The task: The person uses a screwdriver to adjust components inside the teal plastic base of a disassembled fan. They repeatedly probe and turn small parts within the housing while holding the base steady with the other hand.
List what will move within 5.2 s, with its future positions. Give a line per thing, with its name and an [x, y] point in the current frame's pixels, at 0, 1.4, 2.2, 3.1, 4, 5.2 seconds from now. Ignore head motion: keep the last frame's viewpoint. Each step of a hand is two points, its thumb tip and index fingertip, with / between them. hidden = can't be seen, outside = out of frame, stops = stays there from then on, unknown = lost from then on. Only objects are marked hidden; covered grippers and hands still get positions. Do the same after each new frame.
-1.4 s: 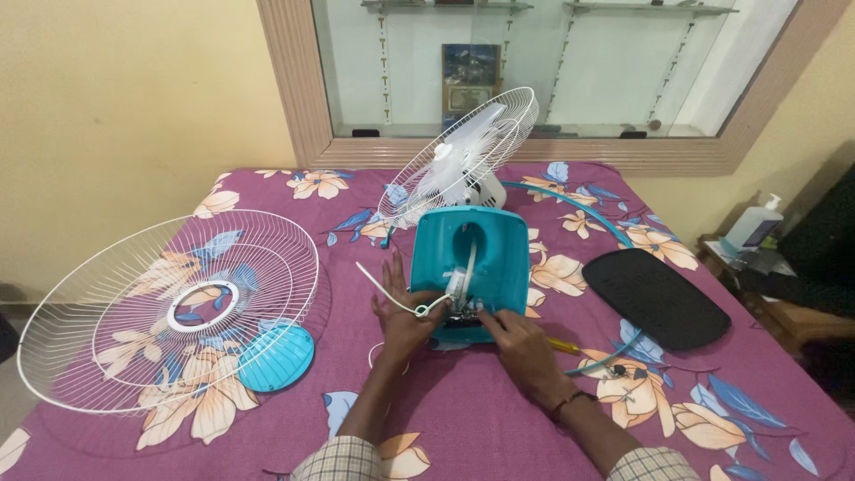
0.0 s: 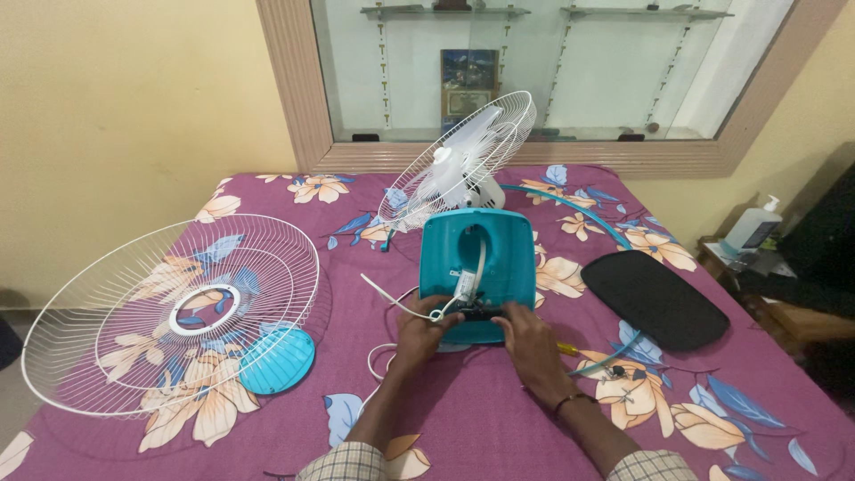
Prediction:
table fan with teal base: [477, 263] [483, 261] [498, 245] [496, 242] [495, 242] [497, 235]
black switch block: [480, 313] [484, 310] [497, 293] [502, 293] [501, 290] [493, 285]
left hand: [463, 318]/[454, 301] [466, 311]/[454, 301] [482, 296]/[474, 283] [483, 289]/[477, 283] [481, 289]/[475, 283] [467, 295]/[467, 280]
right hand: [495, 319]/[502, 313] [510, 307]/[506, 308] [515, 301]/[537, 280] [517, 306]/[532, 296] [518, 298]/[528, 285] [512, 290]/[517, 277]

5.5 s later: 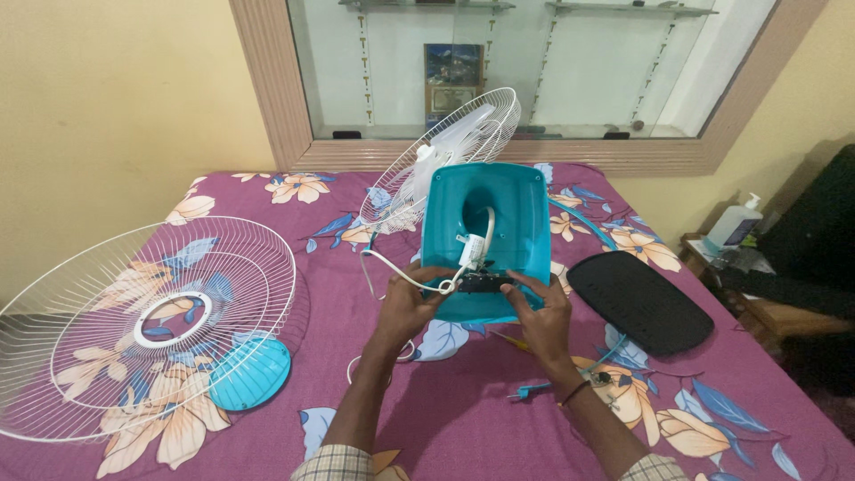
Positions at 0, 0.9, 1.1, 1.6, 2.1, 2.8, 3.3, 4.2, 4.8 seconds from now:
white power cord: [444, 287] [444, 287] [444, 287] [444, 287] [444, 287] [444, 287] [444, 287] [446, 298] [388, 284]
left hand: [454, 289]/[456, 273] [454, 284]/[409, 227] [456, 282]/[399, 240] [458, 281]/[441, 260] [458, 288]/[437, 267] [471, 300]/[451, 289] [471, 296]/[453, 287] [491, 290]/[479, 280] [477, 300]/[464, 286]
right hand: [502, 288]/[509, 272] [505, 287]/[551, 257] [502, 290]/[562, 253] [504, 287]/[551, 254] [494, 287]/[544, 261] [491, 290]/[539, 262] [490, 289]/[539, 261] [451, 302]/[460, 282] [397, 294]/[396, 280]

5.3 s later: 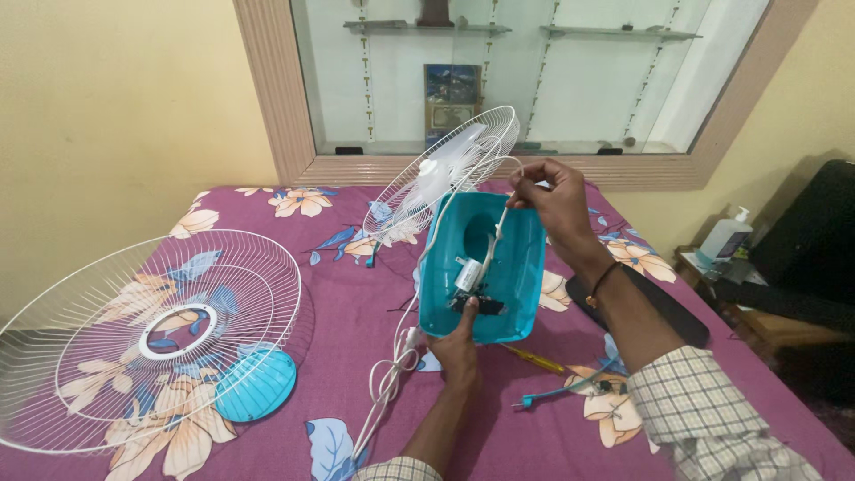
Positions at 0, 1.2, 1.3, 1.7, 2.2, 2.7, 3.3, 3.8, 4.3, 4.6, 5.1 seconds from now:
white power cord: [502, 220] [498, 226] [500, 226] [504, 229] [498, 229] [490, 241] stops
right hand: [514, 177]/[515, 179] [495, 181]/[493, 177] [492, 190]/[488, 187] [492, 223]/[496, 193] [487, 217]/[502, 177] [529, 238]/[553, 209] [557, 323]/[552, 314] [610, 344]/[607, 339] [599, 399]/[595, 390] [597, 401]/[599, 396] [553, 334]/[552, 329]

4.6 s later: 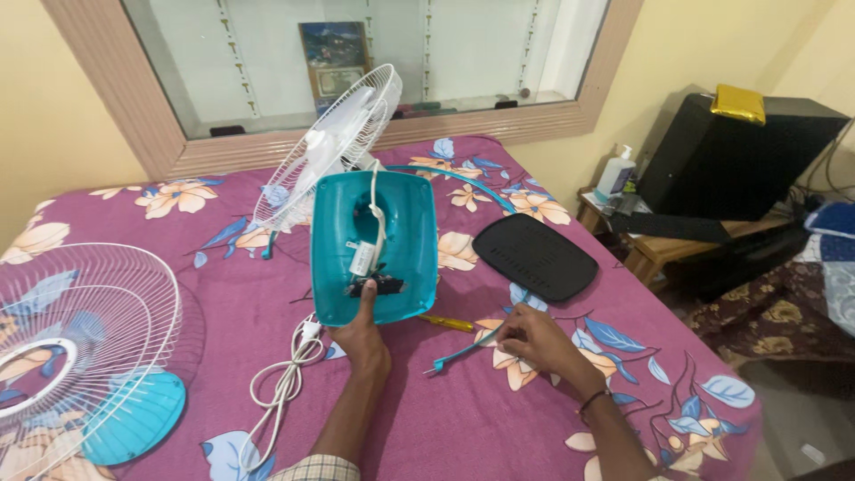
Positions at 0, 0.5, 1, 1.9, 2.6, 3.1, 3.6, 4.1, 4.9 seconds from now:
small metal screw: hidden [448, 291] [409, 289] stops
right hand: [500, 347]/[502, 342] [451, 294]/[451, 289] [415, 287]/[413, 281] [407, 288]/[409, 283] [404, 288]/[410, 288] [402, 287]/[413, 294] [411, 300]/[407, 287] [411, 292]/[411, 284] [407, 288]/[414, 292]

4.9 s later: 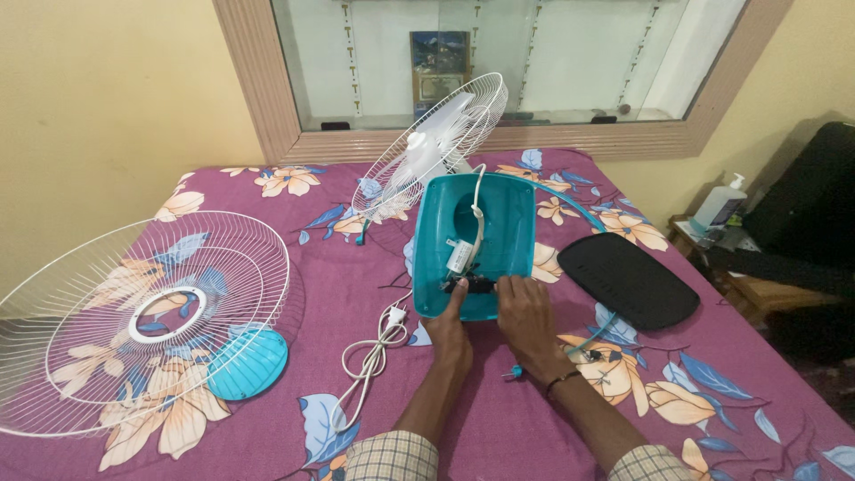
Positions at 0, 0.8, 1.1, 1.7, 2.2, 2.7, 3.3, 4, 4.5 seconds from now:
small metal screw: hidden hidden hidden hidden hidden [563, 311] [512, 283] [491, 283] [502, 282]
right hand: [497, 289]/[502, 293] [543, 293]/[550, 291] [588, 305]/[593, 307] [598, 361]/[597, 353] [594, 353]/[593, 351] [566, 313]/[566, 312] [516, 286]/[512, 278] [495, 284]/[492, 278] [505, 280]/[503, 275]

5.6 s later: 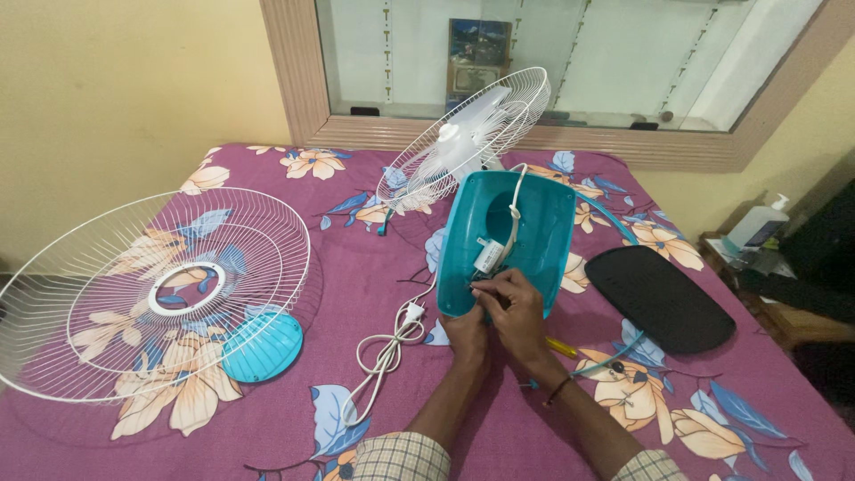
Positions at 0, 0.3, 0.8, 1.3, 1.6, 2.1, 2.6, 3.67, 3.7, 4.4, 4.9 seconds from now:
left hand: [483, 288]/[475, 278] [483, 291]/[478, 280] [489, 292]/[482, 287] [488, 297]/[481, 295] [490, 294]/[483, 289] [486, 291]/[480, 286] [485, 294]/[480, 292] [487, 294]/[482, 289] [486, 294]/[482, 290] [495, 286]/[469, 277] [490, 283]/[446, 274]
right hand: [477, 292]/[475, 282] [474, 293]/[473, 282] [471, 294]/[472, 287] [468, 291]/[476, 291] [461, 293]/[483, 286] [475, 301]/[471, 289] [470, 295]/[475, 290] [471, 295]/[476, 286] [471, 294]/[476, 286] [550, 283]/[573, 257] [546, 286]/[543, 289]

